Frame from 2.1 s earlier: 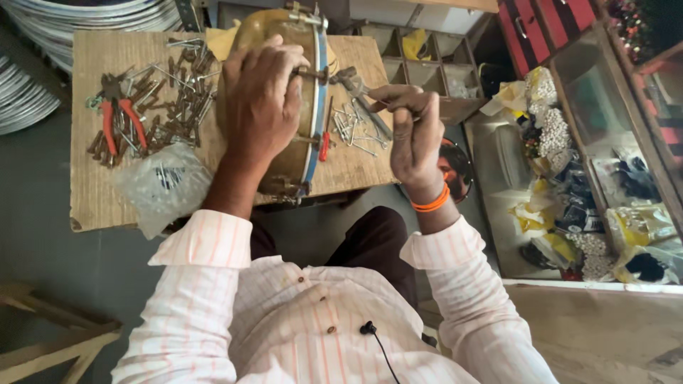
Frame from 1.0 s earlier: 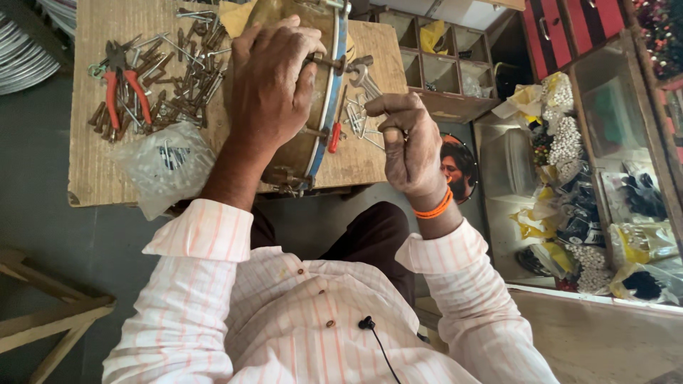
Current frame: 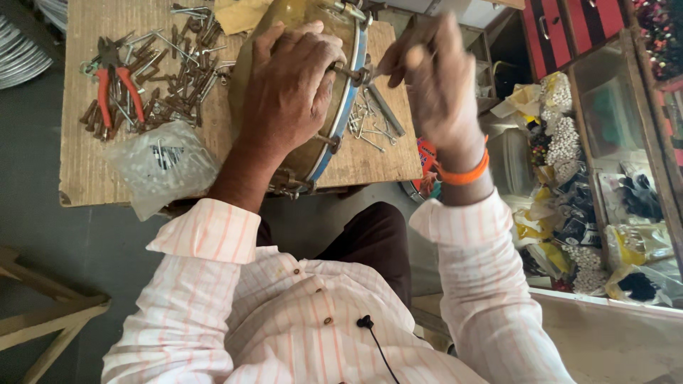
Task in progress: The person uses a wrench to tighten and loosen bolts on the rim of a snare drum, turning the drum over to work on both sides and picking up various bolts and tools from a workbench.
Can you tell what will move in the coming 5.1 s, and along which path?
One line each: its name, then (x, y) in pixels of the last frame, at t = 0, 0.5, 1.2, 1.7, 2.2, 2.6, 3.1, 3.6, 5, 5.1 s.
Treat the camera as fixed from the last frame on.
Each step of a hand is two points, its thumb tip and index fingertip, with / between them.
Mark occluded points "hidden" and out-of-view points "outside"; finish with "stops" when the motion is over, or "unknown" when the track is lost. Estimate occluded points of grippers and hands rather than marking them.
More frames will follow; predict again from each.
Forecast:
steel open-end wrench: (393, 64) (392, 93) (396, 26) (398, 92) (370, 107) (378, 99) (380, 105) (406, 42) (385, 82) (379, 88)
left hand: (330, 74)/(336, 56) (332, 72)/(341, 51) (325, 59)/(333, 38) (328, 67)/(332, 43) (330, 68)/(335, 45) (332, 69)/(340, 46) (334, 71)/(341, 45) (337, 70)/(346, 46) (328, 58)/(334, 36) (328, 58)/(335, 38)
right hand: (412, 57)/(409, 59) (384, 109)/(389, 104) outside (420, 107)/(418, 104) (358, 145)/(374, 131) (369, 134)/(381, 129) (363, 143)/(380, 132) outside/(433, 3) (392, 97)/(392, 98) (382, 105)/(387, 104)

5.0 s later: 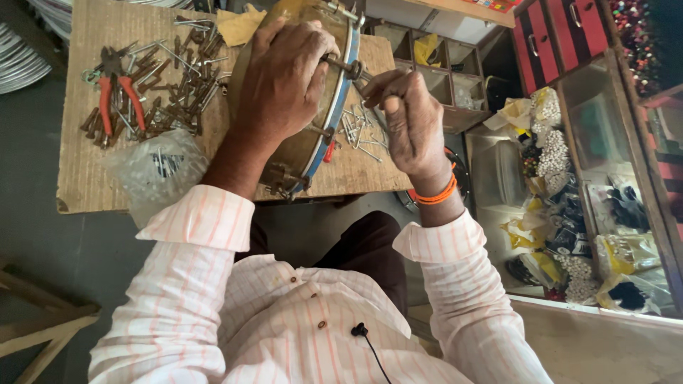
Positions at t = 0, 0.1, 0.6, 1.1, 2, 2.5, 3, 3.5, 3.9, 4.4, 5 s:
brass drum with blue rim: (295, 94) (295, 95) (298, 96) (299, 103) (288, 98) (294, 96) (300, 94) (292, 79) (295, 60) (274, 81) (281, 96)
steel open-end wrench: (380, 87) (374, 93) (390, 93) (406, 47) hidden hidden (477, 197) (343, 184) hidden hidden hidden
left hand: (325, 67)/(331, 46) (326, 67)/(332, 48) (328, 73)/(337, 49) (333, 72)/(345, 48) (319, 50)/(329, 39) unknown
right hand: (387, 101)/(386, 103) (377, 109)/(382, 108) (389, 100)/(395, 86) (430, 5)/(425, 5) outside/(640, 376) (598, 383)/(572, 363) (502, 195)/(495, 188) (342, 159)/(341, 137) (315, 142)/(330, 127) (307, 134)/(312, 115) (328, 159)/(332, 144)

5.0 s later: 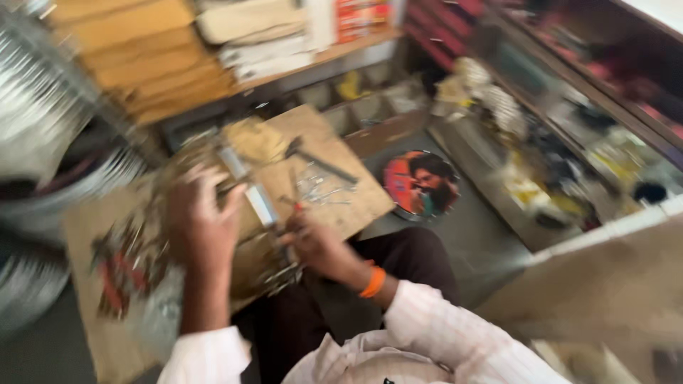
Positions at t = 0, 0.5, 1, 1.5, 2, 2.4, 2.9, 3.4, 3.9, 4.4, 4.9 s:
brass drum with blue rim: (226, 215) (212, 224) (209, 220) (196, 224) (196, 227) (186, 233) (191, 232) stops
steel open-end wrench: hidden (307, 185) (284, 194) (264, 195) (235, 162) (263, 170) (265, 194) (263, 195) (301, 189) (283, 193) (265, 201)
left hand: (241, 188)/(221, 179) (235, 198)/(227, 186) (240, 197)/(230, 185) (232, 201)/(224, 186) (219, 199)/(207, 178) (201, 194)/(183, 183) (209, 197)/(193, 185) (220, 196)/(206, 187) (221, 198)/(209, 190) (224, 199)/(210, 189) (227, 199)/(214, 187)
right hand: (293, 240)/(291, 226) (313, 182)/(318, 173) (291, 195)/(291, 190) (258, 210)/(259, 193) (225, 148)/(229, 145) (272, 167)/(271, 164) (280, 204)/(283, 194) (275, 206)/(280, 194) (302, 156)/(304, 146) (297, 186)/(302, 176) (273, 201)/(275, 196)

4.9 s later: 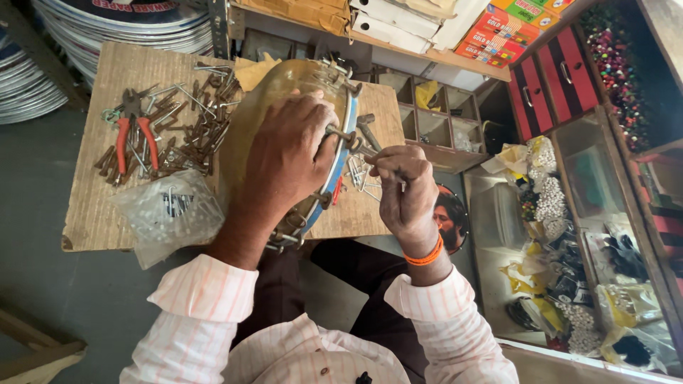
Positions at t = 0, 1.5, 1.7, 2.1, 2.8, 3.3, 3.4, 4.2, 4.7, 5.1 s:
steel open-end wrench: (378, 159) (419, 162) (421, 168) (390, 161) (373, 167) (392, 122) (390, 109) (377, 141) (364, 162) (373, 166)
left hand: (334, 136)/(331, 117) (348, 154)/(346, 141) (336, 138)/(333, 123) (337, 138)/(334, 118) (339, 145)/(337, 122) (336, 144)/(336, 126) (334, 140)/(333, 124) (323, 126)/(319, 111) (329, 136)/(327, 114) (327, 137)/(328, 118)
right hand: (385, 164)/(391, 160) (441, 148)/(451, 140) (437, 161)/(452, 157) (399, 164)/(412, 164) (377, 187)/(388, 173) (418, 81)/(410, 90) (412, 73)/(406, 82) (392, 140)/(398, 138) (363, 190)/(369, 183) (387, 184)/(393, 162)

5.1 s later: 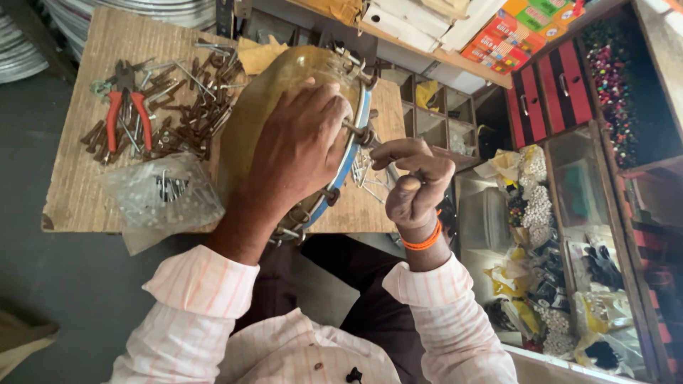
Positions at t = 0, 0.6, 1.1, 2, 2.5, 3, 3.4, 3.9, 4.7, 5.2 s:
brass drum with blue rim: (295, 142) (300, 139) (285, 139) (287, 140) (287, 136) (286, 140) (283, 140) (284, 139) (286, 129) (277, 138)
steel open-end wrench: (388, 162) (403, 104) (420, 140) (377, 128) (385, 129) (386, 82) (398, 128) (379, 140) (389, 122) (395, 73)
left hand: (339, 128)/(342, 108) (340, 135)/(348, 110) (324, 106)/(322, 92) (331, 123)/(329, 101) (329, 130)/(335, 106) (330, 121)/(334, 91) (327, 114)/(328, 94) (326, 114)/(329, 87) (325, 125)/(332, 95) (315, 117)/(322, 87)
right hand: (403, 183)/(408, 159) (433, 52)/(418, 64) (458, 131)/(441, 125) (386, 126)/(385, 126) (397, 135)/(400, 113) (407, 35)/(398, 46) (428, 119)/(423, 116) (392, 130)/(394, 128) (410, 123)/(412, 113) (418, 31)/(409, 38)

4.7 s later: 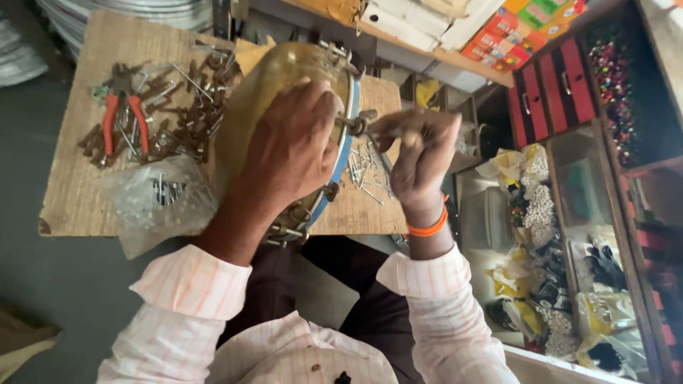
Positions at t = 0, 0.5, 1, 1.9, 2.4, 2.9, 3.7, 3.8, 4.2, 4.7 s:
brass drum with blue rim: (288, 139) (280, 148) (276, 142) (281, 119) (306, 146) (291, 155) stops
steel open-end wrench: (391, 132) (396, 83) (325, 254) hidden hidden hidden (417, 190) (411, 183) (400, 172) (383, 180)
left hand: (327, 135)/(333, 106) (318, 126)/(324, 97) (298, 99)/(316, 79) unknown
right hand: (412, 133)/(413, 123) (419, 41)/(410, 48) (312, 233)/(316, 212) (296, 213)/(295, 198) (306, 231)/(300, 220) (311, 248)/(301, 237) (426, 184)/(437, 179) (423, 180)/(433, 177) (406, 171)/(417, 168) (375, 207)/(387, 198)

